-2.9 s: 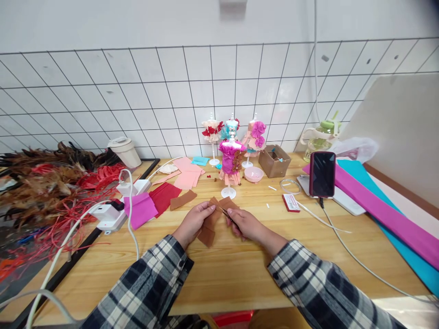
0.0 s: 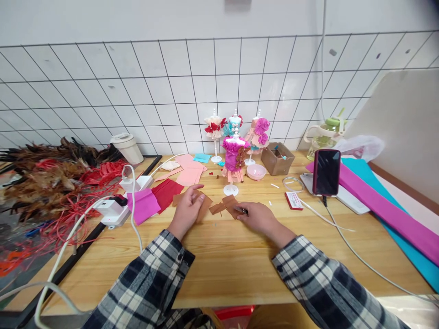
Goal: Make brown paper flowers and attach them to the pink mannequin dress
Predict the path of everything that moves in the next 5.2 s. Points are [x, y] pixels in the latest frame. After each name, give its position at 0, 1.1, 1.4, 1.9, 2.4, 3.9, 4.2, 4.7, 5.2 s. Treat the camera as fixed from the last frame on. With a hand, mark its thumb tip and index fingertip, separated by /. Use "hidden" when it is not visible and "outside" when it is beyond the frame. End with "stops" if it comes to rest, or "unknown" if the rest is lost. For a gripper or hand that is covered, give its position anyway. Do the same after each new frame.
black thread snips: [241, 211] [240, 211] [243, 201] [238, 200] [242, 203] [231, 211] [231, 212] [232, 211] hidden
brown crepe paper piece: [231, 205] [229, 217] [226, 217] [227, 216] [225, 216] [217, 210] stops
right hand: [239, 215]/[236, 208] [227, 219]/[229, 212] [235, 205]/[238, 207] [234, 205]/[233, 208] [235, 205]/[236, 207] [231, 208]/[230, 219] stops

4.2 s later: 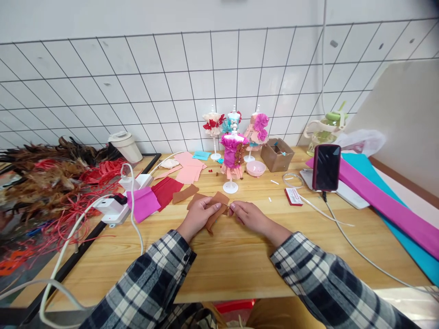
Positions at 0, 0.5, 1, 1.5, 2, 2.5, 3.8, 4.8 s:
left hand: [222, 206]/[224, 204] [223, 206]/[225, 204] [223, 205]/[224, 207] [224, 206]/[224, 207] [225, 207]/[225, 207] [225, 207]/[226, 208] [224, 206]/[224, 209] [225, 208]/[226, 213]

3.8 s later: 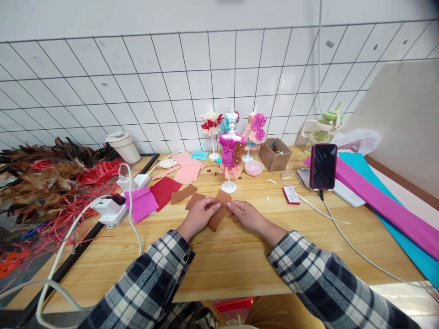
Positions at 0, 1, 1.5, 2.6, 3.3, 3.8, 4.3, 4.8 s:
left hand: [222, 205]/[222, 208] [223, 207]/[224, 212] [225, 210]/[225, 215] [198, 197]/[197, 190] [193, 198]/[194, 194] stops
right hand: [226, 203]/[231, 215] [226, 204]/[233, 217] [224, 206]/[232, 218] [237, 206]/[230, 196] [249, 197]/[239, 196] [249, 219]/[240, 221] unknown

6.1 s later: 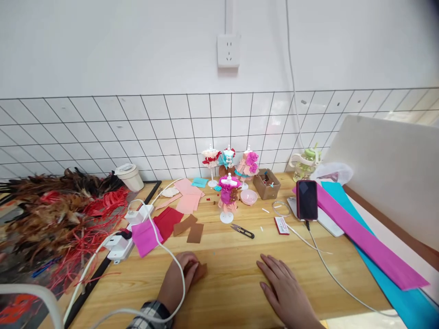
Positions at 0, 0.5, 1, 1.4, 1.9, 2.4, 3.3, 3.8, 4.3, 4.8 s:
brown crepe paper piece: [200, 271] [220, 233] [218, 236] stops
red and white card pack: [281, 225] [281, 225] [281, 225] [285, 228] [287, 237] [286, 241] [286, 241] [278, 241] [293, 237] [292, 234]
long white tape strip: [307, 243] [307, 243] [298, 250] [290, 256] [275, 248] [268, 260] hidden hidden [297, 225] [278, 232]
left hand: [197, 263]/[198, 263] [217, 248]/[224, 241] [212, 255]/[225, 244] [243, 256]/[246, 250] [268, 257]/[266, 260] [265, 263]/[264, 265] [265, 267]/[266, 268] [261, 254]/[259, 257] [256, 257]/[253, 246] [252, 260]/[250, 245]

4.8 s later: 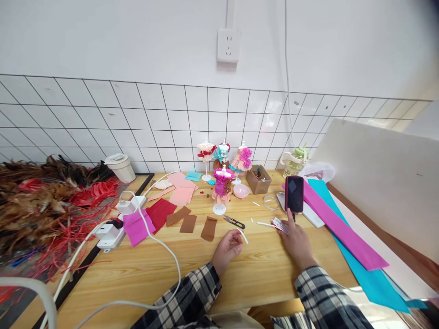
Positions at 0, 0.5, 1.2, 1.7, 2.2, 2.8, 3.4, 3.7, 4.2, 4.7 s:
short white tape piece: [244, 237] [231, 237] [230, 234] [228, 233] [225, 235] [226, 236] [226, 238] [225, 234] [228, 238] [229, 238]
left hand: [242, 248]/[241, 235] [221, 248]/[227, 237] [227, 240]/[231, 237] [227, 235]/[229, 235] [224, 236]/[226, 239] [225, 239]/[230, 241] [226, 241]/[229, 243] stops
right hand: [280, 231]/[287, 212] [242, 244]/[236, 241] [232, 230]/[231, 230] [231, 233]/[228, 232] [229, 238]/[224, 235] [230, 239]/[226, 235] [230, 240]/[228, 240] [230, 240]/[227, 238] [230, 238]/[228, 238] [234, 236]/[233, 237]

